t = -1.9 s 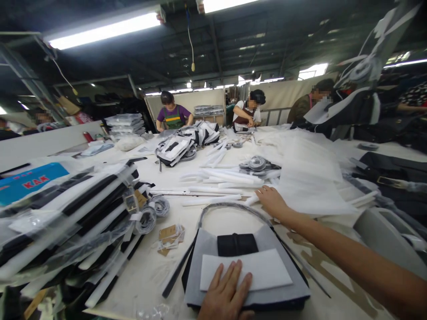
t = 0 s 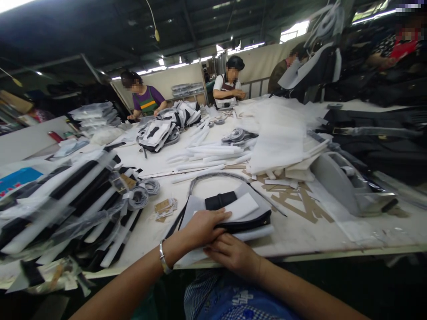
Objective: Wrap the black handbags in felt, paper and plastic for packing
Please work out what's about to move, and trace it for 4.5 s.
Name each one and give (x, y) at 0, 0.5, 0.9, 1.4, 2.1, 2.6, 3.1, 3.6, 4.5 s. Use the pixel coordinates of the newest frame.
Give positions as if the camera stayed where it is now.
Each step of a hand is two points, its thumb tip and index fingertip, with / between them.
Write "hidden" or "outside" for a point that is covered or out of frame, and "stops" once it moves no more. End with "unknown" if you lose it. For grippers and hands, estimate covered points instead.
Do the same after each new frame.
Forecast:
black handbag wrapped in grey felt: (225, 213) (225, 209) (225, 208) (219, 209) (218, 209) (218, 209) (218, 209) (221, 209) (217, 212)
white foam pad: (228, 212) (226, 211) (225, 213) (222, 216) (222, 215) (222, 215) (222, 215) (222, 213) (218, 214)
white foam pad: (230, 242) (237, 235) (241, 235) (230, 236) hidden hidden hidden hidden hidden
left hand: (223, 230)/(231, 213) (226, 242)/(228, 216) (226, 256)/(228, 219) (222, 238)/(229, 218) (232, 231)/(235, 218) (232, 229)/(238, 216) (224, 229)/(236, 215) (226, 226)/(235, 214) (221, 229)/(233, 216)
right hand: (212, 257)/(204, 251) (219, 255)/(215, 254) (231, 257)/(223, 257) (258, 222)/(243, 206) (259, 218)/(245, 213) (257, 219)/(244, 213) (294, 212)/(287, 203) (264, 223)/(254, 221) (247, 233)/(244, 219)

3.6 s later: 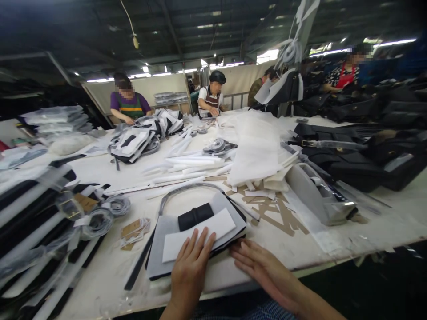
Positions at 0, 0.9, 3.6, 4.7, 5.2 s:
black handbag wrapped in grey felt: (197, 231) (191, 237) (190, 230) (190, 228) (191, 225)
white foam pad: (199, 235) (193, 237) (187, 230) (184, 227) (185, 226)
white foam pad: hidden hidden (198, 251) hidden (190, 258)
translucent wrapping strip: hidden hidden hidden (233, 257) (222, 268)
left hand: (203, 250)/(213, 235) (197, 255)/(210, 239) (187, 250)/(199, 230) (184, 248)/(194, 226) (189, 244)/(197, 228)
right hand: (242, 244)/(232, 241) (224, 260)/(222, 241) unknown

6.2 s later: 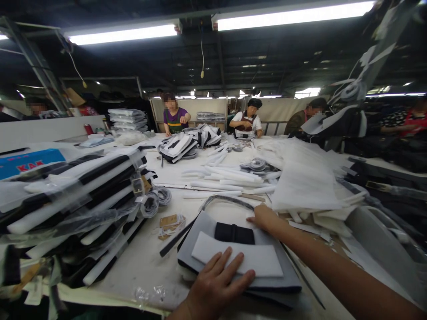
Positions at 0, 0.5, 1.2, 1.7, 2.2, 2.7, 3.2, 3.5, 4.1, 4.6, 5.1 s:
translucent wrapping strip: (262, 228) (263, 230) (269, 234) (263, 251) (262, 255) (270, 284) (272, 288) (269, 273) (269, 270) (272, 296) (272, 302)
left hand: (238, 279)/(254, 274) (239, 282)/(253, 274) (238, 277)/(254, 270) (240, 275)/(252, 264) (252, 284)/(260, 264) (251, 281)/(258, 265) (256, 290)/(271, 277) (257, 287)/(271, 278) (257, 287)/(270, 278) (254, 284)/(269, 273) (268, 293)/(270, 272)
right hand: (249, 217)/(251, 211) (250, 216)/(252, 214) (266, 229)/(258, 227) (288, 283)/(259, 261) (289, 280)/(259, 261) (295, 299)/(263, 272) (291, 319)/(271, 293) (264, 244)/(255, 235) (263, 243)/(256, 237) (295, 304)/(279, 298) (294, 312)/(280, 303)

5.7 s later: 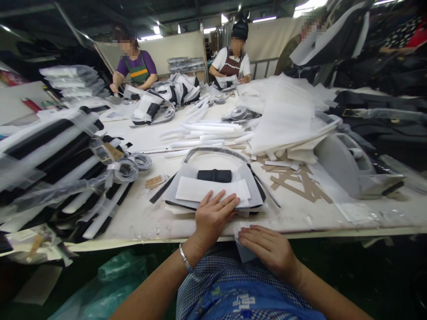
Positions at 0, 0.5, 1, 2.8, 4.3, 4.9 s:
translucent wrapping strip: (243, 216) (242, 206) (244, 197) (240, 190) stops
piece of clear tape: hidden hidden hidden hidden (318, 195) (232, 187)
right hand: (251, 246)/(239, 242) (251, 208)/(238, 206) (238, 191)/(241, 192) unknown

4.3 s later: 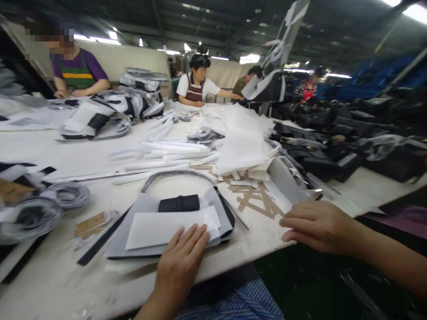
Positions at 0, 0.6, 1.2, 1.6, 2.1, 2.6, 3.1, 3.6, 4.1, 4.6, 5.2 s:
black handbag wrapped in grey felt: (173, 224) (173, 224) (173, 224) (173, 224) (173, 224) (173, 224) (173, 224) (176, 222) (181, 219) (179, 212) (176, 206)
white foam pad: (173, 228) (173, 228) (173, 228) (173, 228) (173, 228) (173, 228) (173, 228) (176, 228) (180, 223) (178, 215) (175, 204)
translucent wrapping strip: (211, 220) (211, 225) (209, 219) (209, 219) (209, 219) (209, 219) (209, 219) (207, 219) (210, 212) (207, 203) (200, 189)
piece of clear tape: (280, 226) (201, 221) (201, 221) (202, 219) (202, 219) (202, 219) hidden hidden hidden hidden hidden
left hand: (201, 247)/(209, 234) (200, 246)/(208, 236) (198, 247)/(210, 236) (199, 247)/(208, 236) (200, 247)/(209, 236) (199, 245)/(209, 234) (201, 248)/(210, 237) (161, 259)/(174, 230) (153, 252)/(169, 231) (157, 253)/(164, 230) (152, 243)/(158, 222)
right hand: (286, 233)/(284, 228) (206, 223)/(209, 217) (203, 222)/(206, 206) (202, 205)/(204, 195) (205, 230)/(191, 191) (200, 209)/(191, 195) (198, 188)/(195, 189) (214, 238)/(201, 225) (203, 256)/(203, 261) (190, 265)/(189, 249) (279, 198)/(270, 190)

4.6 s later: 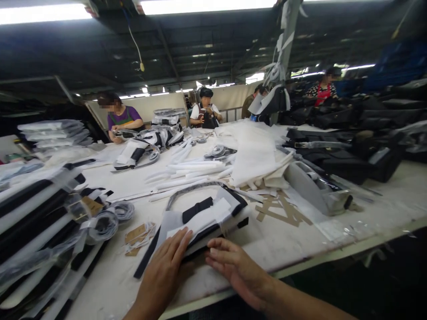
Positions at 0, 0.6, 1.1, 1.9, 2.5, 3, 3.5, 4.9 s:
black handbag wrapped in grey felt: (202, 220) (198, 215) (199, 214) (193, 210) (204, 205) (218, 236) (232, 233) (232, 233)
white foam pad: (202, 222) (197, 212) (199, 212) (189, 205) (198, 202) (219, 240) (235, 235) (235, 235)
translucent wrapping strip: (225, 211) (218, 198) (220, 200) (208, 192) (219, 187) hidden hidden (250, 225)
translucent wrapping strip: hidden (293, 197) (299, 207) (238, 269) (229, 282) (229, 308) (198, 227) (220, 272)
left hand: (187, 256)/(191, 233) (182, 247)/(186, 226) (185, 245)/(188, 225) (177, 244)/(173, 222) (185, 239)/(189, 220) (222, 265)/(230, 249) (231, 265)/(235, 253) (216, 284)/(218, 268)
right hand: (213, 257)/(211, 247) (300, 204)/(289, 197) (302, 199)/(294, 198) (218, 271)/(208, 237) (210, 267)/(204, 243) (213, 223)/(210, 225) (190, 208)/(192, 203) (220, 263)/(205, 267)

